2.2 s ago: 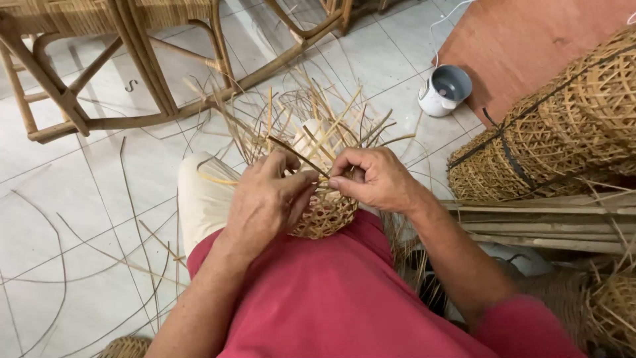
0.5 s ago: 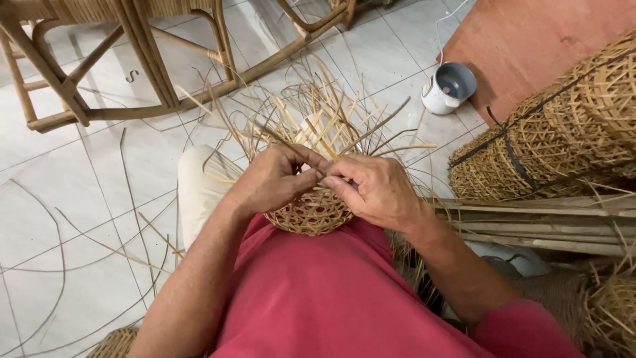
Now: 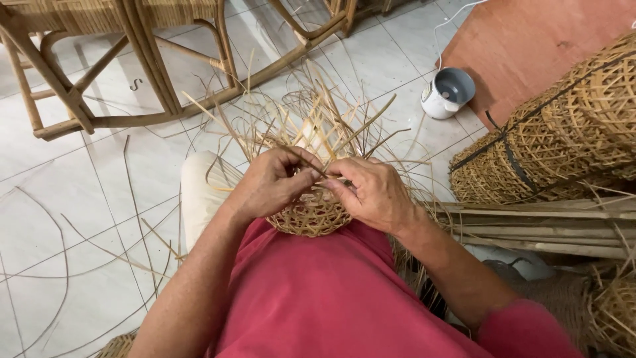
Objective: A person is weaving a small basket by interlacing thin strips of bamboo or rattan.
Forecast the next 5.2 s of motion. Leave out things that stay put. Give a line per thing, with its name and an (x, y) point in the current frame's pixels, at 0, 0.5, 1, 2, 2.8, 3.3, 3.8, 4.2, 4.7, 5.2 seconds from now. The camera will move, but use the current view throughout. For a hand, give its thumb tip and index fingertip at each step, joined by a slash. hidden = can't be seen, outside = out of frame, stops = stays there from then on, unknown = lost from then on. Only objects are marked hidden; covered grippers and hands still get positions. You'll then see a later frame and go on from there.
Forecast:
small partly woven rattan basket: (309, 201) (312, 202) (312, 201) (313, 195) (317, 173) (342, 171) (324, 176) (314, 186) (312, 185) (302, 186)
left hand: (318, 177)/(323, 174) (318, 179)/(323, 174) (315, 199)/(312, 190) (300, 180)/(305, 176) (257, 171)/(265, 167) (294, 225)/(308, 210) (199, 184)/(178, 174) (254, 134)/(268, 122) (296, 174)/(300, 134) (234, 158)/(252, 145)
right hand: (327, 179)/(327, 175) (328, 183)/(321, 183) (326, 185)/(326, 188) (369, 165)/(367, 151) (337, 225)/(380, 147) (395, 162)/(380, 138) (378, 181)/(367, 140) (370, 164)/(350, 134) (368, 143)/(339, 123) (360, 140)/(335, 125)

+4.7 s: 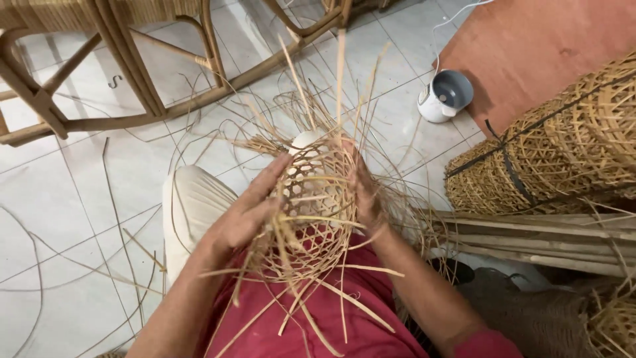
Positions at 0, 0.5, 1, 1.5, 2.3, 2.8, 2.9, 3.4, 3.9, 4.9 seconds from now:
small partly woven rattan basket: (308, 209) (296, 207) (293, 198) (287, 181) (279, 187) (271, 181) (279, 182) (269, 141) (269, 189) (241, 195)
left hand: (290, 203)/(294, 154) (220, 178)/(241, 159) (234, 179)/(244, 140) (196, 151)/(231, 127) (119, 249)/(114, 219) (254, 272)/(185, 190) (262, 259)/(193, 176) (249, 238)/(199, 156) (235, 267)/(184, 185) (198, 262)/(136, 191)
right hand: (369, 160)/(336, 137) (360, 158)/(332, 137) (359, 168)/(335, 157) (340, 152)/(317, 135) (329, 159)/(306, 165) (327, 155)/(311, 161) (328, 158)/(312, 163) (345, 193)/(331, 191) (323, 181)/(310, 172) (295, 160)/(283, 134)

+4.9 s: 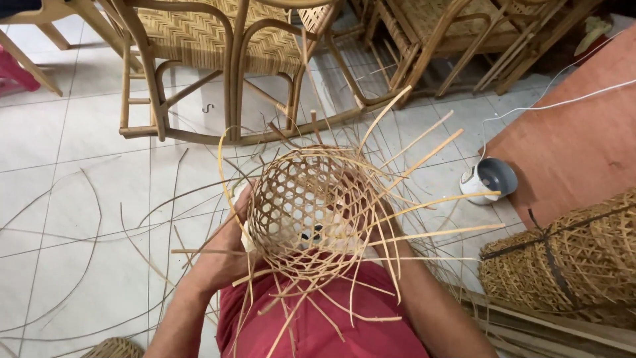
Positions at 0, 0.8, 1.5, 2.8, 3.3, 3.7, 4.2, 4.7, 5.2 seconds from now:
small partly woven rattan basket: (311, 213) (300, 199) (305, 199) (309, 201) (309, 196) (309, 200) (319, 188) (311, 201) (305, 208)
left hand: (276, 251)/(253, 184) (255, 213)/(254, 190) (272, 221)/(256, 204) (261, 232)/(232, 196) (273, 214)/(255, 166) (287, 217)/(253, 161) (271, 231)/(240, 186) (283, 248)/(254, 189) (290, 249)/(244, 187)
right hand: (355, 199)/(349, 177) (352, 200)/(350, 175) (363, 190)/(331, 191) (351, 239)/(362, 186) (336, 246)/(372, 180) (324, 248)/(363, 181) (360, 219)/(366, 186) (360, 227)/(348, 199) (346, 248)/(361, 188)

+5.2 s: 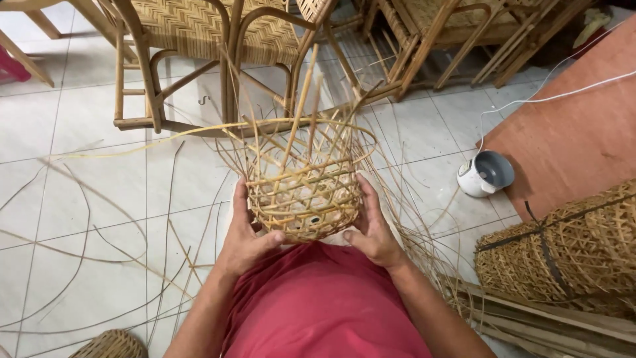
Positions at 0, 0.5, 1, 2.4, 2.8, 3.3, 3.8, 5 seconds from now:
small partly woven rattan basket: (303, 196) (310, 188) (304, 186) (323, 165) (320, 172) (309, 184) (323, 194) (297, 224)
left hand: (288, 237)/(241, 175) (283, 232)/(248, 169) (277, 224)/(240, 166) (263, 153)/(274, 125) (289, 142)/(298, 126) (301, 132)/(297, 141) (287, 191)/(296, 175) (251, 242)/(239, 199)
right hand: (344, 236)/(359, 177) (352, 212)/(360, 180) (365, 208)/(355, 192) (373, 198)/(356, 185) (360, 212)/(354, 221) (357, 223)/(343, 185) (361, 214)/(366, 166) (337, 252)/(334, 223)

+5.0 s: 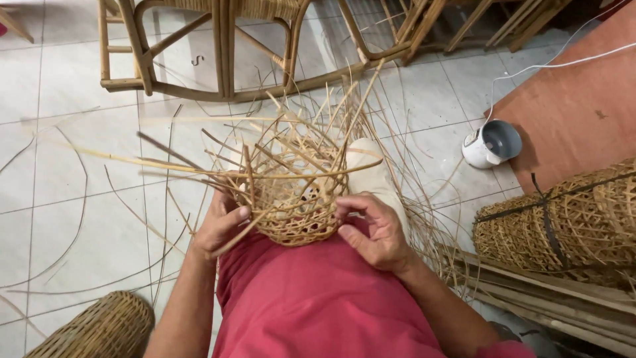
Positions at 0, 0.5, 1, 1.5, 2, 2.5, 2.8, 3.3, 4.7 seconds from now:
small partly woven rattan basket: (296, 199) (305, 198) (330, 199) (319, 200) (324, 193) (314, 200) (317, 162) (309, 167) (277, 172)
left hand: (249, 216)/(235, 171) (257, 203)/(254, 162) (277, 181)/(288, 174) (296, 254)/(291, 203) (314, 235)/(284, 156) (308, 250)/(268, 166) (296, 214)/(252, 132) (297, 205)/(260, 134) (240, 172)/(227, 168)
right hand: (338, 229)/(336, 199) (346, 212)/(366, 162) (354, 209)/(373, 163) (327, 207)/(342, 154) (375, 190)/(369, 171) (343, 212)/(362, 160) (368, 187)/(380, 142) (381, 170)/(374, 150) (318, 207)/(306, 182)

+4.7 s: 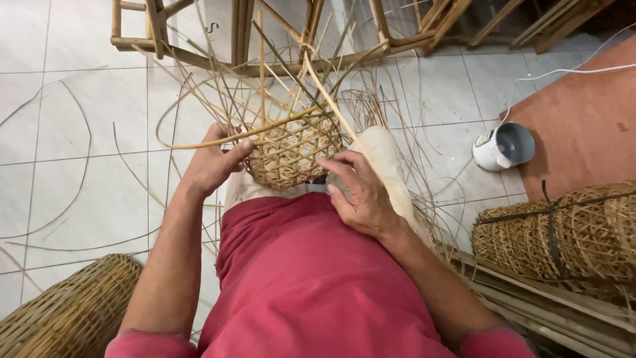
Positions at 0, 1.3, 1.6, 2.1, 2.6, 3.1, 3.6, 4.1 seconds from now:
small partly woven rattan basket: (290, 147) (310, 174) (309, 177) (324, 185) (333, 185) (321, 181) (329, 190) (333, 192)
left hand: (253, 143)/(238, 138) (277, 178)/(261, 156) (273, 222)/(259, 183) (309, 180)/(320, 162) (318, 180)/(328, 167) (305, 162)/(317, 154) (309, 165)/(316, 159) (323, 167)/(327, 151)
right hand: (331, 188)/(322, 160) (345, 160)/(349, 121) (340, 169)/(351, 132) (356, 202)/(356, 151) (356, 24)/(345, 4) (347, 165)/(335, 147) (364, 170)/(333, 160) (358, 171)/(336, 155)

